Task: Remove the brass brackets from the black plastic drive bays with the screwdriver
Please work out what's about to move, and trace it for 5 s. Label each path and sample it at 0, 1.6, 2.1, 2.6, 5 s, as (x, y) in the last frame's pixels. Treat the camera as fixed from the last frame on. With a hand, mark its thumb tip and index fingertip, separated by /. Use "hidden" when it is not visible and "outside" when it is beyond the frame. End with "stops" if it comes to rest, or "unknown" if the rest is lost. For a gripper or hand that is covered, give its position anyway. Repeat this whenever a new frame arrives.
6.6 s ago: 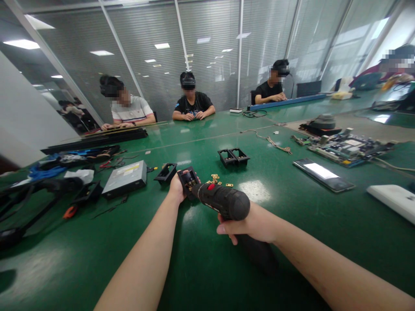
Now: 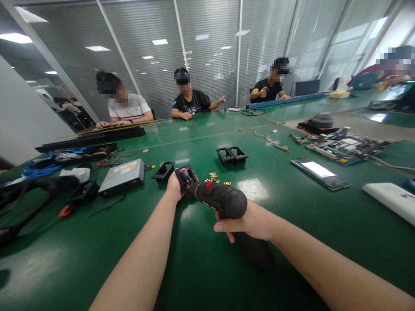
right hand: (213, 234)/(209, 215) (213, 234)/(211, 217) (213, 235)/(204, 205) (213, 234)/(211, 216) (215, 234)/(215, 217)

